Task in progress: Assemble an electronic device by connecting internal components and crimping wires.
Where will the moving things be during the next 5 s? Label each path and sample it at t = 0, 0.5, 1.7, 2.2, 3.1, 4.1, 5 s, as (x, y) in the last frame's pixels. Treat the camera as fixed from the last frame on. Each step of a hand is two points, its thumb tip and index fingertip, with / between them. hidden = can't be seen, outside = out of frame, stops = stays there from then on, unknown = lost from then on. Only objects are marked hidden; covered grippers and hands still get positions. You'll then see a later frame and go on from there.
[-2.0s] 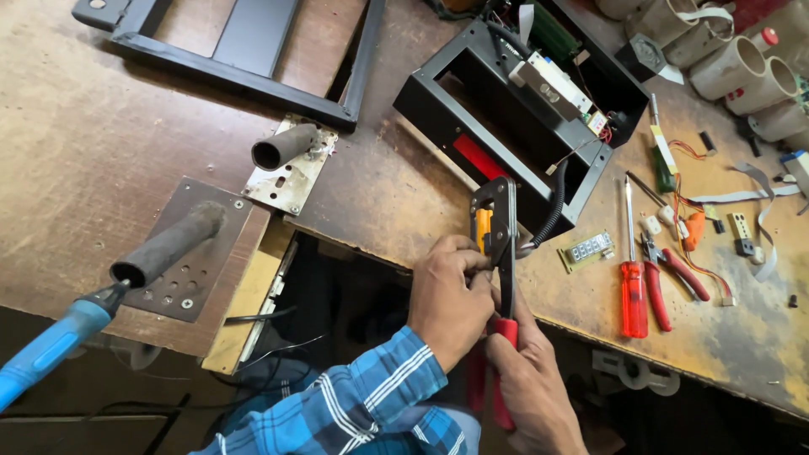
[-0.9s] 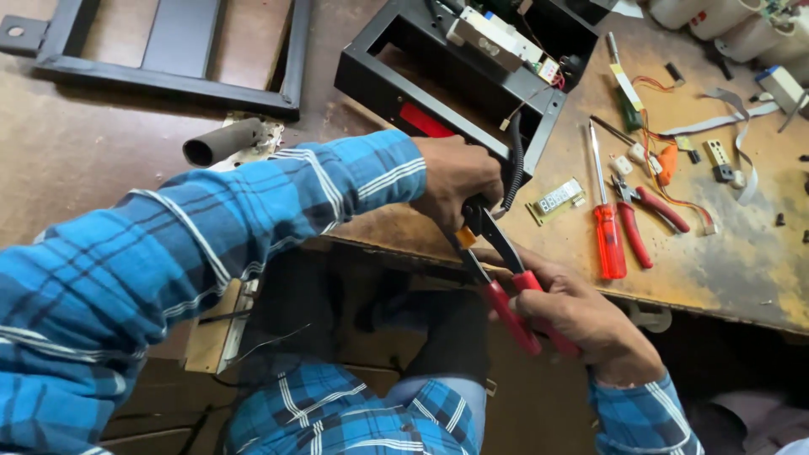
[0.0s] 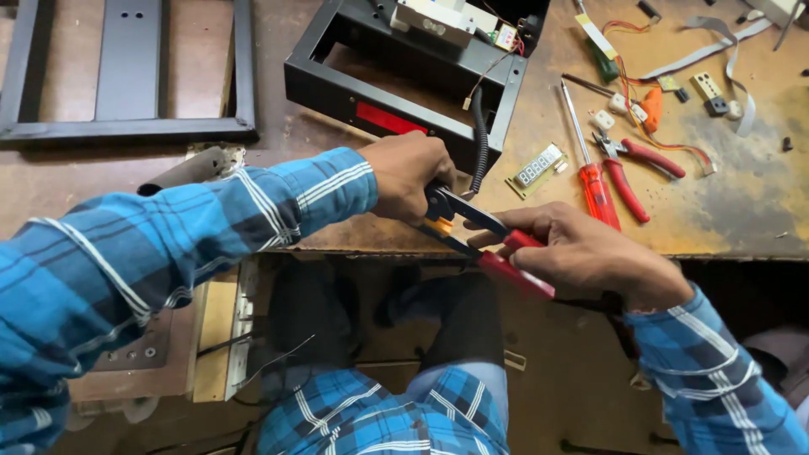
red-handled crimping tool: (477, 238) (479, 228) (462, 219) (453, 221) (438, 228) (433, 222) (428, 222)
black-sleeved ribbon cable with connector: (483, 152) (484, 154) (480, 156) (474, 151) (467, 148) (480, 145) (480, 145)
left hand: (425, 218)/(443, 198) (416, 209)/(445, 201) (401, 205)/(410, 180) (390, 219)/(394, 195) (385, 214)/(382, 202) (358, 190)/(385, 156) (392, 194)/(403, 172)
right hand: (517, 262)/(477, 241) (503, 250)/(484, 217) (505, 233)/(485, 194) (456, 229)/(454, 197) (441, 238)/(457, 238) (458, 265)/(460, 241) (438, 273)/(436, 237)

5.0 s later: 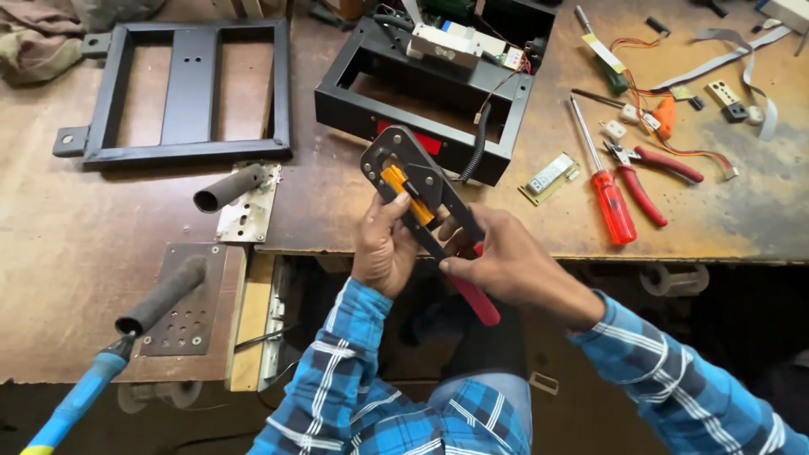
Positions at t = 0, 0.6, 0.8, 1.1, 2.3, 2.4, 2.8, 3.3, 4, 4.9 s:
red-handled crimping tool: (436, 221) (441, 213) (446, 212) (451, 216) (442, 222) (440, 222) (437, 221) (442, 222) (457, 215) (457, 216)
left hand: (403, 196)/(413, 177) (417, 203)/(423, 172) (432, 210)/(437, 177) (440, 215)/(446, 182) (425, 218)/(430, 196) (422, 218)/(429, 196) (417, 208)/(430, 193) (427, 213)/(434, 190) (428, 222)/(442, 187) (428, 222)/(443, 182)
right hand: (445, 268)/(443, 235) (451, 264)/(448, 232) (453, 269)/(453, 236) (455, 267)/(455, 230) (447, 278)/(444, 252) (444, 278)/(442, 252) (440, 270)/(445, 243) (445, 219)/(456, 179) (459, 222)/(477, 206) (459, 228)/(455, 196)

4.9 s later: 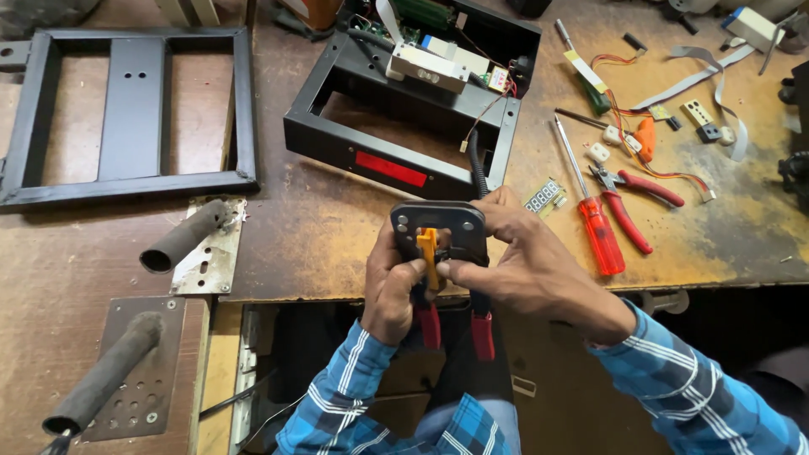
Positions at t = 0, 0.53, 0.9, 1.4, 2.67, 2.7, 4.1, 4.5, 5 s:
red-handled crimping tool: (445, 258) (440, 259) (442, 265) (441, 263) (418, 277) (419, 277) (391, 323) (387, 317) (393, 316)
black-sleeved ribbon cable with connector: (478, 179) (478, 172) (480, 174) (483, 172) (471, 173) (471, 171) (478, 198) (478, 201) (478, 193)
left hand: (413, 265)/(427, 217) (406, 267)/(420, 219) (410, 271)/(418, 218) (400, 255)/(421, 216) (371, 217)/(406, 216) (371, 216)/(406, 219) (361, 233)/(427, 264) (352, 232)/(424, 264) (374, 230)/(424, 253)
right hand: (449, 275)/(442, 237) (451, 277)/(449, 239) (453, 282)/(452, 245) (445, 269)/(466, 252) (444, 264)/(418, 223) (442, 260)/(417, 224) (452, 281)/(453, 271) (463, 288)/(453, 275) (453, 276)/(451, 266)

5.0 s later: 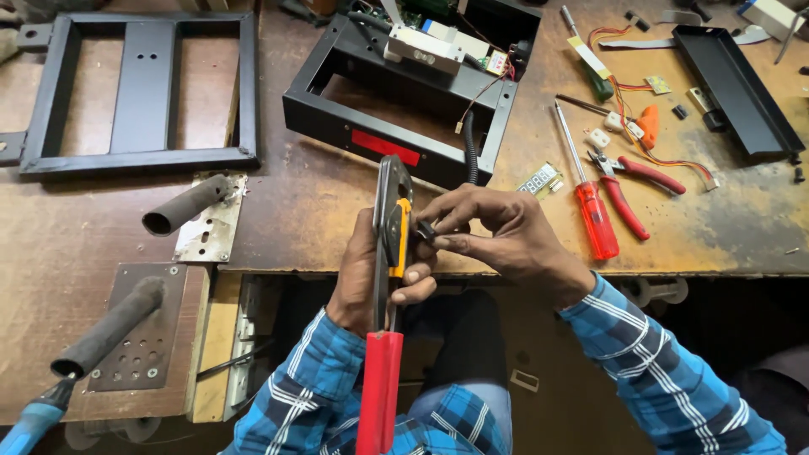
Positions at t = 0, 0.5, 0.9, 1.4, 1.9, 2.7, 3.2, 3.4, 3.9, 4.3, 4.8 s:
red-handled crimping tool: (386, 284) (373, 277) (366, 279) (383, 261) (377, 269) (380, 260) (386, 258) (390, 257) (400, 268) stops
black-sleeved ribbon cable with connector: (471, 168) (470, 149) (470, 138) (473, 165) (464, 172) (456, 174) (465, 178) (470, 175) (469, 184) (467, 180) (463, 177)
left hand: (369, 201)/(417, 224) (377, 209)/(417, 223) (335, 195)/(395, 221) (388, 273)/(403, 245) (374, 277)/(397, 244) (392, 251)/(409, 230) (385, 273)/(399, 219) (387, 274)/(410, 220) (390, 276)/(416, 225) (387, 279)/(415, 220) (388, 276)/(396, 243)
right hand: (443, 245)/(441, 235) (456, 197)/(440, 189) (438, 187)/(433, 187) (416, 222)/(411, 210) (410, 234)/(400, 221) (428, 240)/(401, 220) (424, 256)/(415, 226) (424, 252)/(416, 224) (432, 243)/(434, 214) (437, 241)/(426, 219) (437, 237)/(432, 221)

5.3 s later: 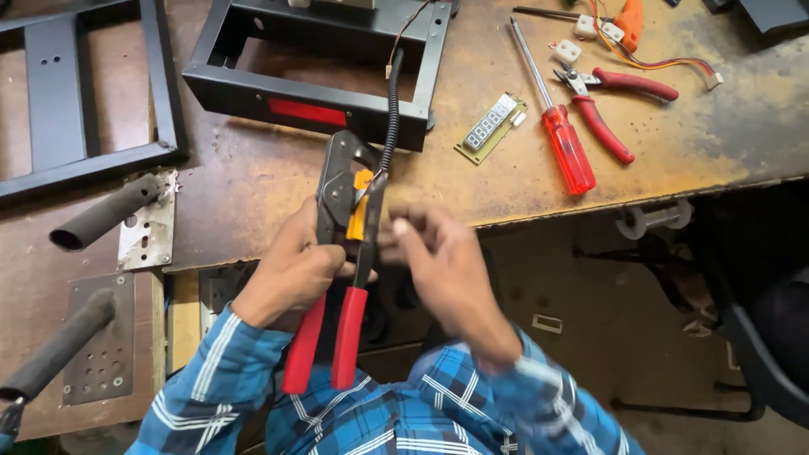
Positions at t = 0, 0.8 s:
red-handled crimping tool: (344, 246) (393, 256)
left hand: (345, 260)/(359, 194) (380, 277)/(403, 213)
right hand: (395, 227)/(385, 219) (371, 299)/(347, 339)

